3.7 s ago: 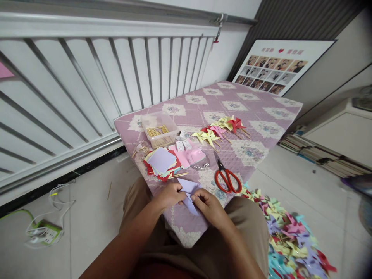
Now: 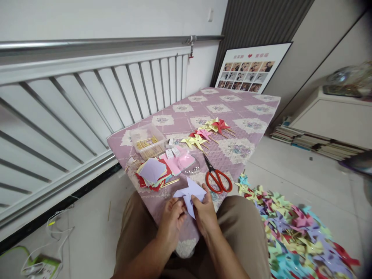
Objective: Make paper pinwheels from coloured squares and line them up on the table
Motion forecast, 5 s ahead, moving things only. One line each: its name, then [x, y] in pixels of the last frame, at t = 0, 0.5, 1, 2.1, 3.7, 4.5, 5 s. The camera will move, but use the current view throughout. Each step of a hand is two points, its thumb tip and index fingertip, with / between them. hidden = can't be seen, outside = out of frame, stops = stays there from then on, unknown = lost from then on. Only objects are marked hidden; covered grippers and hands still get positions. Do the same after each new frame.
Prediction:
lavender paper pinwheel: [191, 194] [190, 194] [191, 193] [181, 204] [180, 204] [181, 201] [181, 201]
left hand: [180, 200]/[179, 198] [188, 197]/[185, 195] [192, 195]/[187, 196] unknown
right hand: [192, 193]/[203, 183] [192, 194]/[203, 184] [193, 194]/[204, 185] [194, 210]/[190, 204] [183, 203]/[186, 202] [184, 202]/[189, 185] [184, 202]/[188, 186]

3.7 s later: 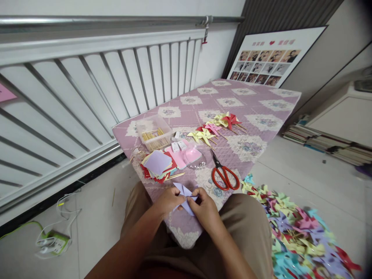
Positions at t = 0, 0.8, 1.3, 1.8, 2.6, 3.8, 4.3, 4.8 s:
lavender paper pinwheel: [185, 198] [187, 195] [187, 195] [187, 199] [190, 189] stops
left hand: [186, 199]/[188, 197] [188, 198]/[189, 196] [186, 199]/[188, 198] [187, 201]/[188, 201] [186, 189]/[187, 190] [184, 190]/[184, 192] stops
right hand: [189, 197]/[192, 197] [190, 197]/[195, 180] [190, 197]/[195, 181] [191, 198]/[194, 181] [213, 165]/[214, 159] unknown

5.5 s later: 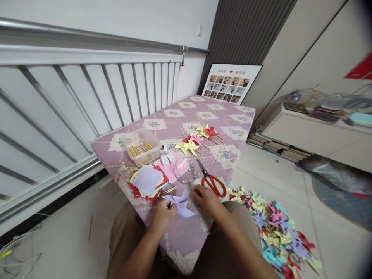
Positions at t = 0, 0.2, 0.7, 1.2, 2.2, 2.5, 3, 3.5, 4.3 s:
lavender paper pinwheel: [180, 204] [180, 203] [179, 202] [179, 201] [190, 196] stops
left hand: [177, 204]/[176, 208] [177, 203]/[176, 207] [176, 202]/[176, 206] [175, 202]/[176, 206] [186, 197]/[186, 200] [186, 198]/[186, 202] stops
right hand: [197, 194]/[194, 195] [201, 193]/[197, 195] [199, 198]/[197, 201] [200, 197]/[201, 200] [197, 197]/[199, 202] [192, 198]/[192, 203] [192, 199]/[191, 203] stops

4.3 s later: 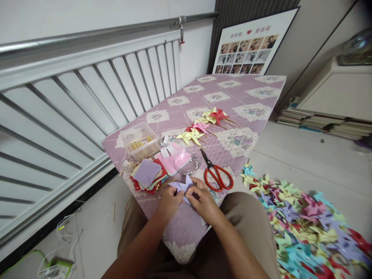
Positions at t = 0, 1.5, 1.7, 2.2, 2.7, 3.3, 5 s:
right hand: [187, 195]/[187, 198] [187, 194]/[185, 193] [187, 194]/[185, 193] [187, 195]/[185, 194] [186, 195]/[185, 195] [186, 195]/[185, 196] [197, 180]/[195, 180]

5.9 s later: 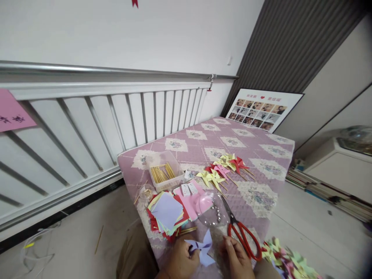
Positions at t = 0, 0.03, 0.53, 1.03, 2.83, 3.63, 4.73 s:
lavender paper pinwheel: [202, 249] [202, 250] [195, 267] [190, 254] [207, 271] outside outside
wooden stick: hidden hidden [186, 231] [185, 233] outside outside outside
left hand: [195, 251]/[197, 253] [195, 252]/[197, 253] [187, 264]/[193, 264] [185, 255]/[190, 256] [206, 271]/[199, 264] outside/[209, 278] outside
right hand: [225, 240]/[222, 240] [225, 239]/[222, 240] [206, 240]/[204, 241] [195, 237]/[191, 234] [247, 275]/outside outside outside

